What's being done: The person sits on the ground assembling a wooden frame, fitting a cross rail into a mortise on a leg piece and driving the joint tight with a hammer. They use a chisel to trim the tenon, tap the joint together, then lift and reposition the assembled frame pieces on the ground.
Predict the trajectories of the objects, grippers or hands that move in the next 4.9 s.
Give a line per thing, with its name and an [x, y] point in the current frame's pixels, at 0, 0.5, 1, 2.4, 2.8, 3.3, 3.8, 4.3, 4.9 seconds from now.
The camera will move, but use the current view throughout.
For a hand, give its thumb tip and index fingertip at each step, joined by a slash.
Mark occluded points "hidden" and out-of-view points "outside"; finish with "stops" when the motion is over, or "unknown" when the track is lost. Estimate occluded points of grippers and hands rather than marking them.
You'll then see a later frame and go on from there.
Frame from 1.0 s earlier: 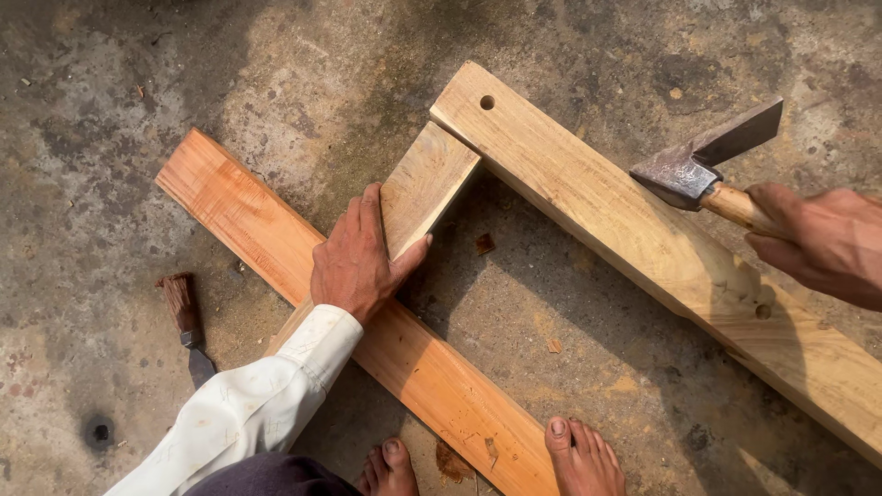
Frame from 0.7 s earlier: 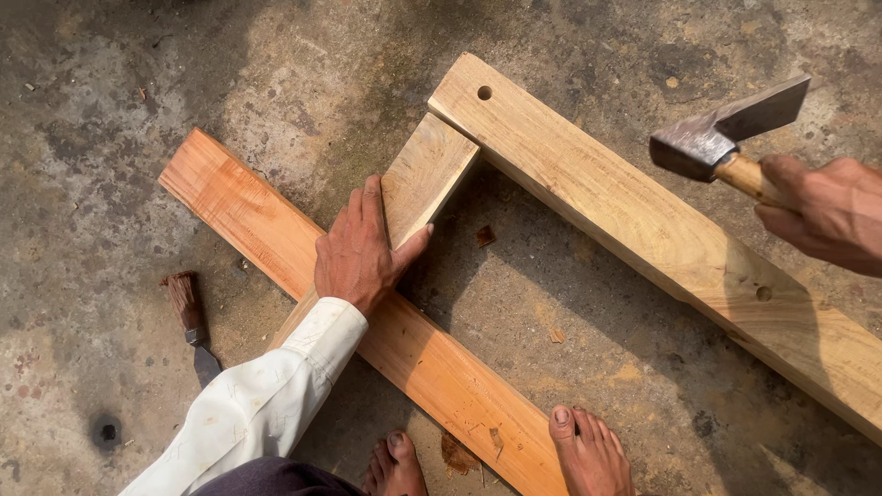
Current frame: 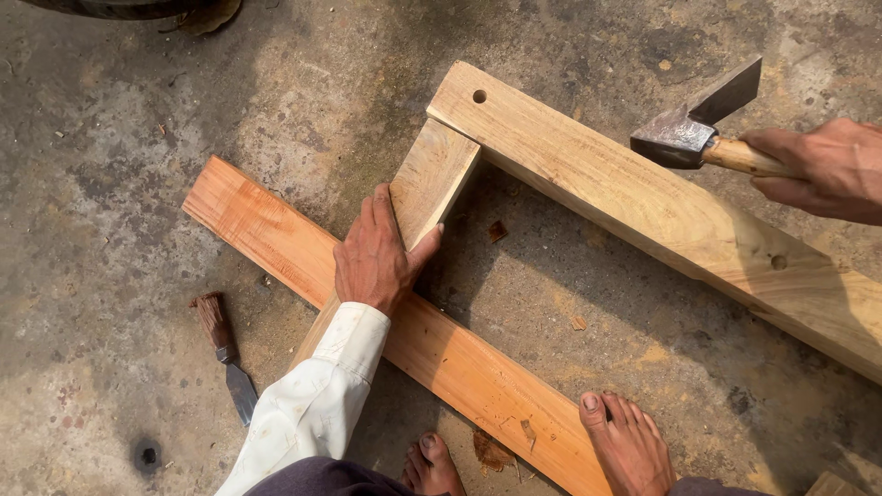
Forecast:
adze-style hammer with wooden handle: [730, 154] [721, 142] [714, 130] [673, 182] [671, 186] [669, 172] [694, 152] stops
long pale wooden leg with drilled holes: [661, 216] [661, 216] [661, 216] [661, 216] [661, 216] [661, 216] [628, 206] [625, 210] [622, 225]
pale wooden cross rail: [400, 234] [392, 233] [391, 234] [381, 267] [387, 260] [388, 269] [378, 272] [378, 270] [377, 288]
left hand: [439, 230]/[381, 184] [431, 234]/[374, 189] [429, 237]/[372, 189] [422, 214]/[388, 160] [438, 175]/[412, 120] [452, 189]/[405, 119] [456, 84]/[464, 81] [444, 78]/[460, 103] [433, 147]/[417, 112]
right hand: [754, 177]/[748, 146] [755, 170]/[747, 136] [748, 168]/[741, 130] [706, 197]/[720, 183] [698, 201]/[707, 191] [696, 184]/[694, 161] [617, 284]/[627, 178] [624, 290]/[626, 185] [621, 297]/[625, 194]

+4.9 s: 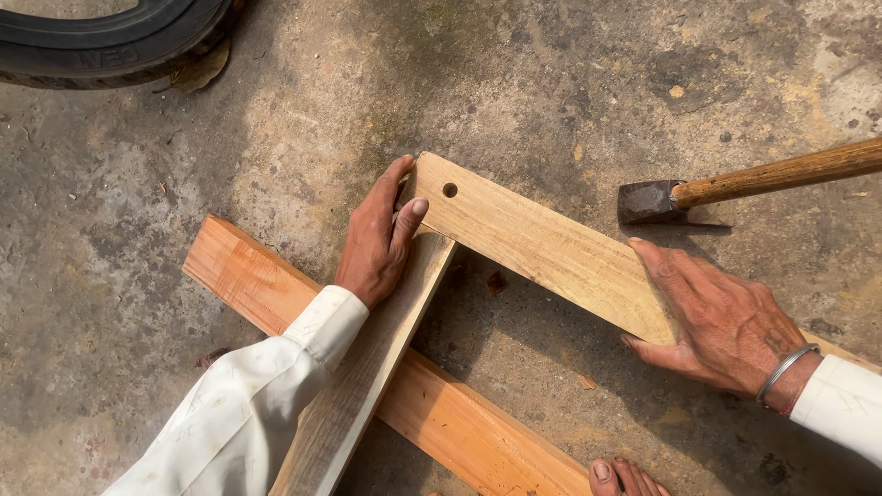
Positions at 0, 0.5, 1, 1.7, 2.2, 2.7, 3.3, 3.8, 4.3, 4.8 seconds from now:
adze-style hammer with wooden handle: [714, 189] [714, 189] [714, 189] [707, 190] [716, 242] [682, 213] [665, 228] [723, 192] [755, 246] [694, 215]
pale wooden cross rail: [368, 358] [364, 352] [362, 351] [368, 338] [372, 333] [371, 338] [370, 339] [370, 326] [360, 324] [360, 324]
left hand: [419, 206]/[404, 164] [342, 480]/[275, 450] [338, 483]/[274, 454] [352, 450]/[290, 403] [366, 435]/[301, 384] [361, 437]/[296, 389] [361, 436]/[297, 388] [416, 327]/[368, 258] [486, 273]/[459, 191] [480, 254]/[458, 187]
right hand: [637, 349]/[637, 236] [635, 350]/[642, 243] [633, 349]/[640, 239] [710, 220]/[733, 196] [746, 260]/[771, 257] [717, 245]/[736, 236] [710, 258]/[723, 240] [779, 211]/[794, 181] [798, 266]/[835, 249] [699, 244]/[703, 208]

